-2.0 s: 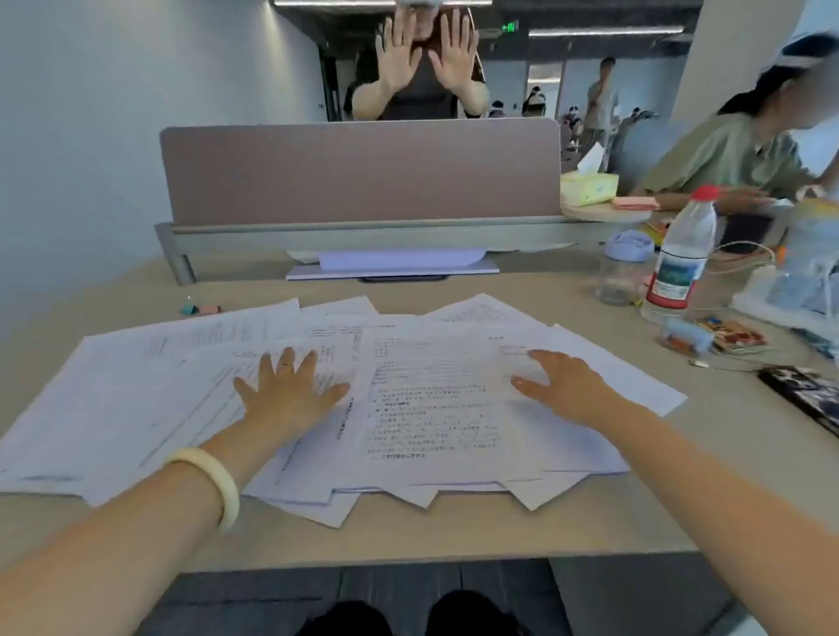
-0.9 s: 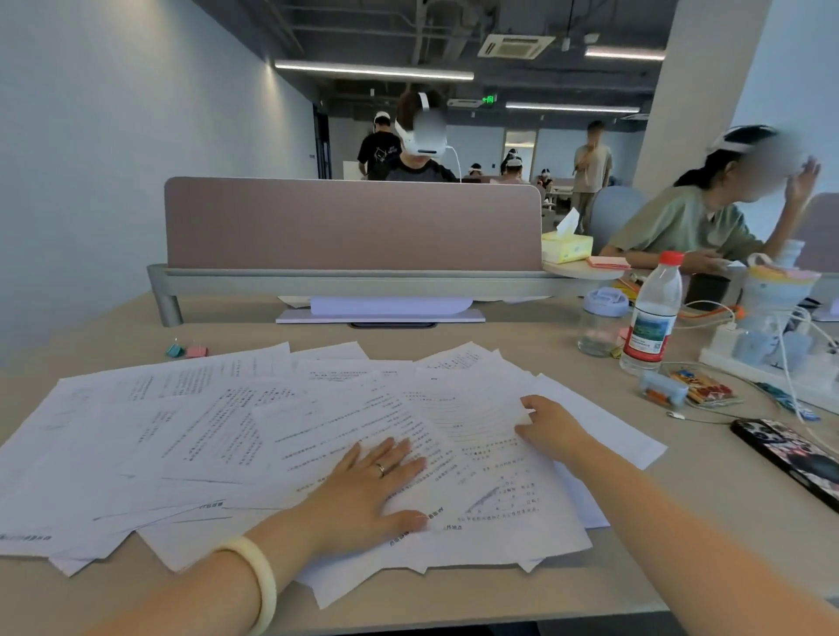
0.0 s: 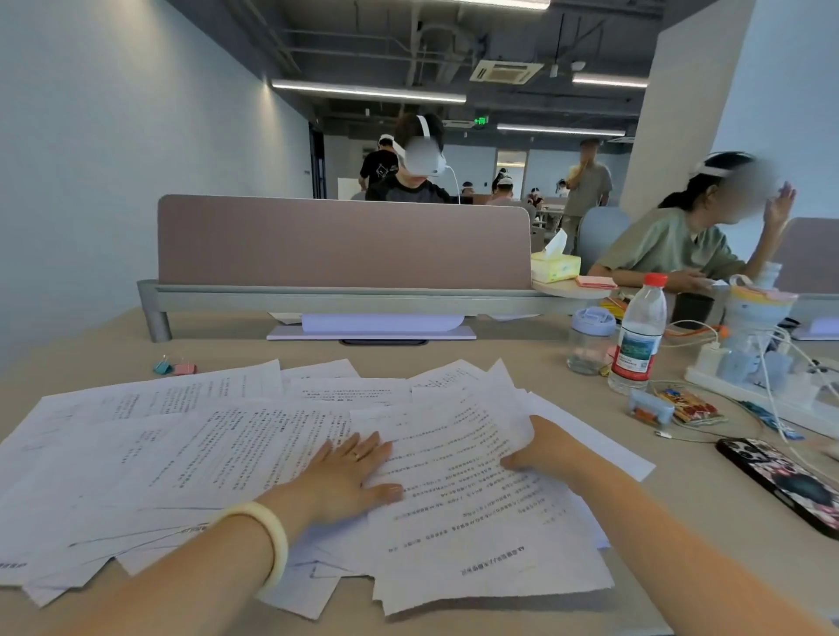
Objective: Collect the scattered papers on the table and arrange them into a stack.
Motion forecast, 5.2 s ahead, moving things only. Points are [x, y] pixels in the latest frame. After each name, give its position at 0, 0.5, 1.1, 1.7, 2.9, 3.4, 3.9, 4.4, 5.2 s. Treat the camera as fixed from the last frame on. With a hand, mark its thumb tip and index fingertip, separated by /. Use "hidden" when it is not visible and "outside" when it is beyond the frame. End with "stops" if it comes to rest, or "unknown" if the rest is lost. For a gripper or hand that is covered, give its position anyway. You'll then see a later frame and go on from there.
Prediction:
stack of white printed papers: [478, 492] [487, 474] [546, 433] [517, 467] [392, 269] [355, 337] [316, 318] [313, 475] [360, 463]
left hand: [401, 490]/[389, 437] [442, 458]/[409, 422] [434, 451]/[402, 407] [472, 476]/[441, 427] [331, 276]/[328, 255] [309, 321]/[306, 312] [271, 318]/[272, 308] [202, 490]/[137, 456] [255, 452]/[213, 424]
right hand: [503, 460]/[504, 428] [535, 449]/[560, 427] [609, 449]/[606, 449] [566, 461]/[576, 436] [460, 285]/[456, 265] [392, 321]/[396, 309] [360, 308]/[358, 297] [305, 435]/[317, 411] [417, 432]/[416, 429]

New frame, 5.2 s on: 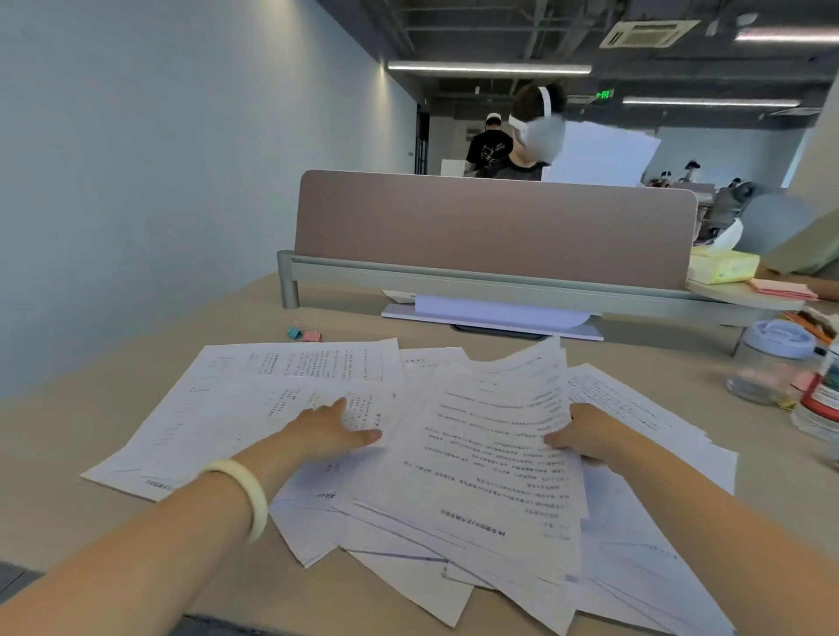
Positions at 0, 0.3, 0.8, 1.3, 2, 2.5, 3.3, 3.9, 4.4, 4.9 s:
stack of white printed papers: [478, 459] [438, 464] [503, 470] [536, 479] [580, 486] [537, 493] [541, 501] [538, 435] [542, 462] [612, 306]
white printed form sheet: hidden [308, 421] [320, 441] [342, 439] [345, 340] [500, 485] hidden hidden hidden hidden
left hand: [382, 429]/[341, 394] [411, 422]/[377, 402] [346, 424]/[339, 375] [366, 419]/[366, 382] [349, 249]/[339, 254] [477, 404]/[451, 384] [494, 434]/[483, 401] [525, 384]/[518, 361] [541, 397]/[538, 376] [535, 277]/[531, 264]
right hand: [548, 439]/[544, 434] [497, 435]/[516, 420] [551, 431]/[576, 372] [579, 439]/[589, 394] [660, 473]/[647, 463] [638, 413]/[613, 432] [606, 465]/[612, 463] [645, 407]/[650, 433] [638, 450]/[632, 428] [705, 300]/[699, 273]

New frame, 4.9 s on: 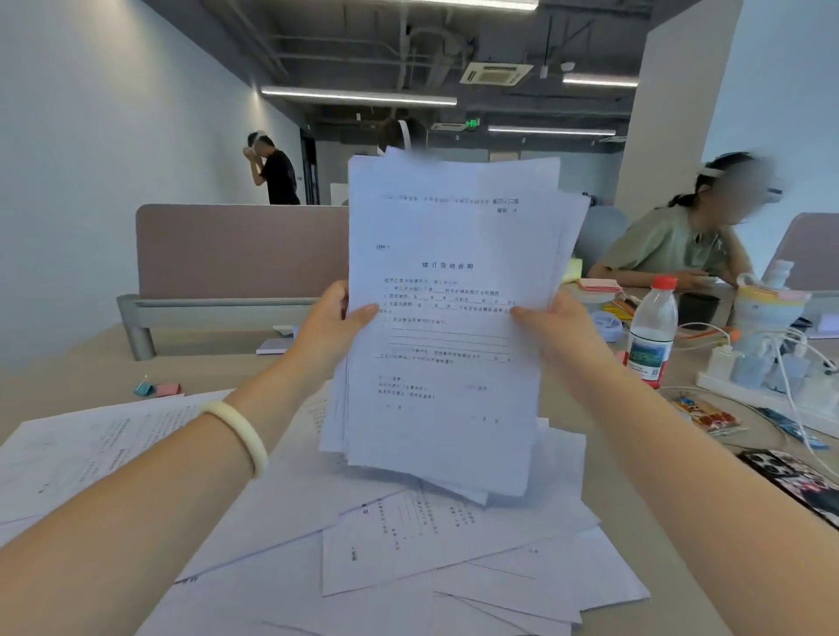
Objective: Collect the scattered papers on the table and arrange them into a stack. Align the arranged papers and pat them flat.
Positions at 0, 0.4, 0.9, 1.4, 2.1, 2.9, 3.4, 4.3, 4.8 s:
stack of white printed papers: [446, 321] [419, 330] [411, 358] [410, 403] [401, 343] [170, 435] outside [183, 486] [195, 479]
left hand: [375, 301]/[373, 289] [363, 337]/[363, 316] [366, 361]/[360, 341] [379, 378]/[380, 362] [354, 326]/[348, 305] [88, 436]/[96, 421] outside [129, 490]/[123, 488] [93, 489]/[92, 490]
right hand: [515, 308]/[508, 285] [480, 325]/[475, 309] [474, 320]/[474, 298] [368, 291]/[369, 242] [453, 314]/[457, 298] [279, 412]/[292, 403] [222, 447]/[223, 444] [227, 450]/[262, 418] [238, 444]/[253, 431]

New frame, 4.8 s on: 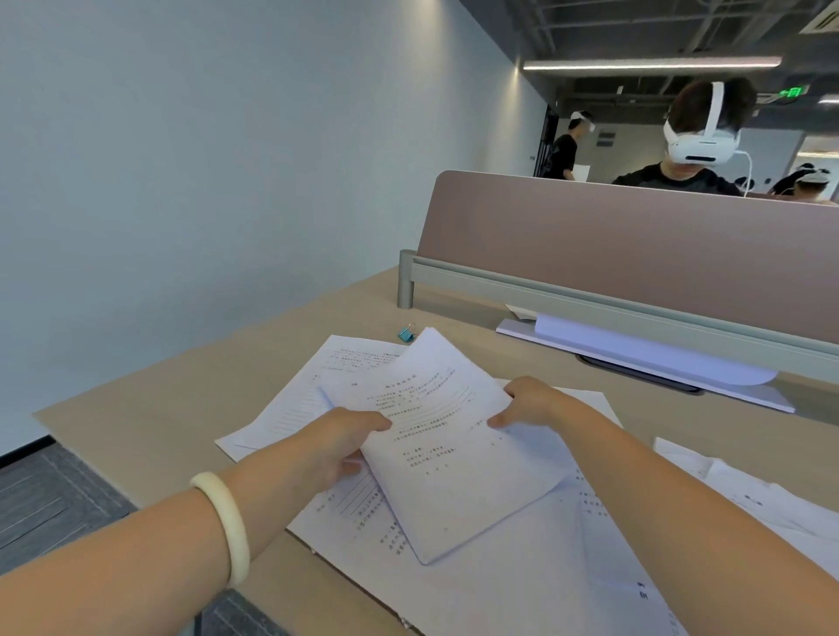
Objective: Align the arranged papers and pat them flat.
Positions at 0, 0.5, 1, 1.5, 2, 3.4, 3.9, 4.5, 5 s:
stack of white printed papers: [452, 443] [474, 474] [436, 533] [441, 524] [574, 490] [596, 401] [667, 404] [696, 398] [714, 418]
left hand: [391, 422]/[384, 419] [320, 402]/[281, 393] [324, 433]/[287, 412] [309, 424]/[273, 398] [463, 437]/[427, 402] [513, 389]/[502, 356] [620, 356]/[610, 335] [630, 371]/[622, 355] [654, 370]/[647, 354]
right hand: [488, 423]/[498, 414] [531, 445]/[523, 435] [491, 498]/[494, 450] [496, 488]/[495, 464] [657, 509]/[661, 492] [681, 452]/[675, 398] [773, 379]/[769, 348] [837, 383]/[818, 359] outside

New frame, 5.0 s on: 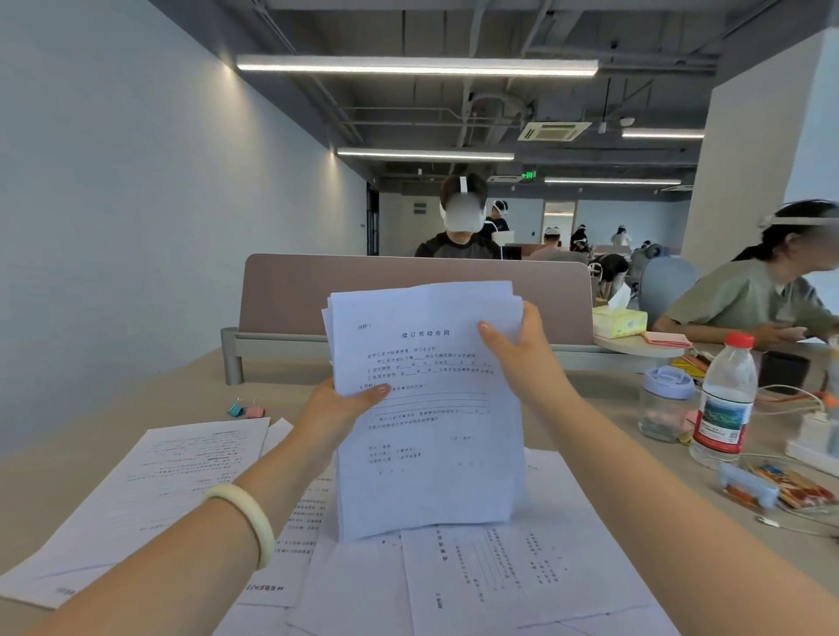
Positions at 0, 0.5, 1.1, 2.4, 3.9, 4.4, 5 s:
stack of white printed papers: [426, 407] [422, 445] [437, 358] [437, 398] [455, 507] [508, 554] [509, 568]
left hand: [390, 385]/[386, 376] [398, 410]/[393, 396] [394, 329]/[386, 318] [385, 379]/[382, 373] [419, 456]/[413, 448] [462, 503]/[433, 472] [476, 528]/[441, 483]
right hand: [482, 322]/[505, 295] [356, 365]/[355, 288] [495, 337]/[486, 330] [489, 440]/[488, 423] [626, 482]/[630, 498] [606, 499]/[615, 507] [576, 532]/[578, 506]

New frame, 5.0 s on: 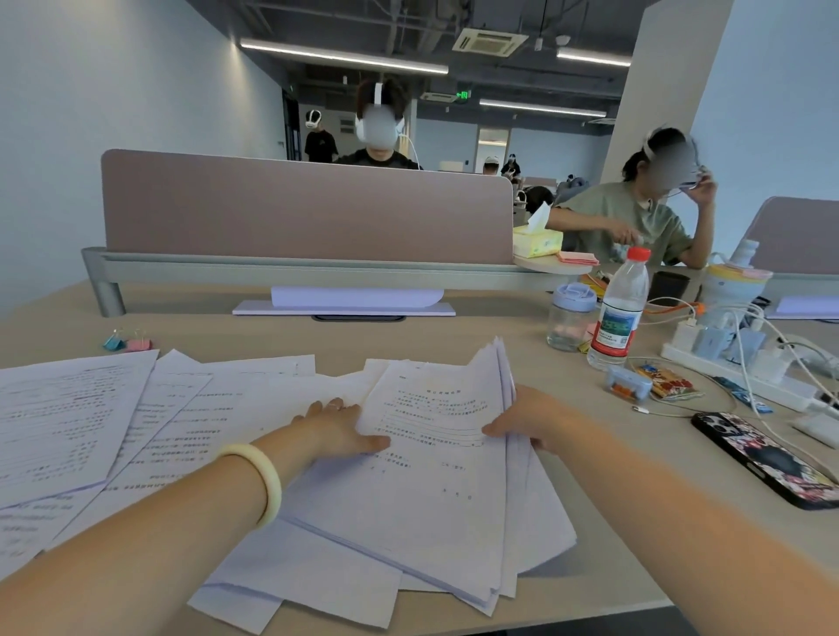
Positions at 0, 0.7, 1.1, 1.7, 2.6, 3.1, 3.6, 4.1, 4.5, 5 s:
stack of white printed papers: [419, 472] [463, 444] [553, 332] [416, 365] [351, 323] [352, 318] [347, 295] [345, 298] [354, 331] [325, 484]
left hand: [388, 440]/[356, 403] [348, 430]/[340, 401] [351, 430]/[338, 395] [344, 327]/[357, 313] [294, 304]/[292, 298] [297, 272]/[290, 272] [293, 221]/[283, 209] [292, 296]/[282, 283] [286, 318]/[278, 309] [292, 431]/[269, 413]
right hand: [482, 434]/[486, 410] [525, 393]/[526, 374] [623, 276]/[608, 279] [488, 330]/[481, 310] [446, 230]/[425, 256] [413, 241]/[407, 247] [416, 218]/[410, 244] [401, 308]/[401, 305] [421, 321]/[418, 302] [444, 432]/[461, 409]

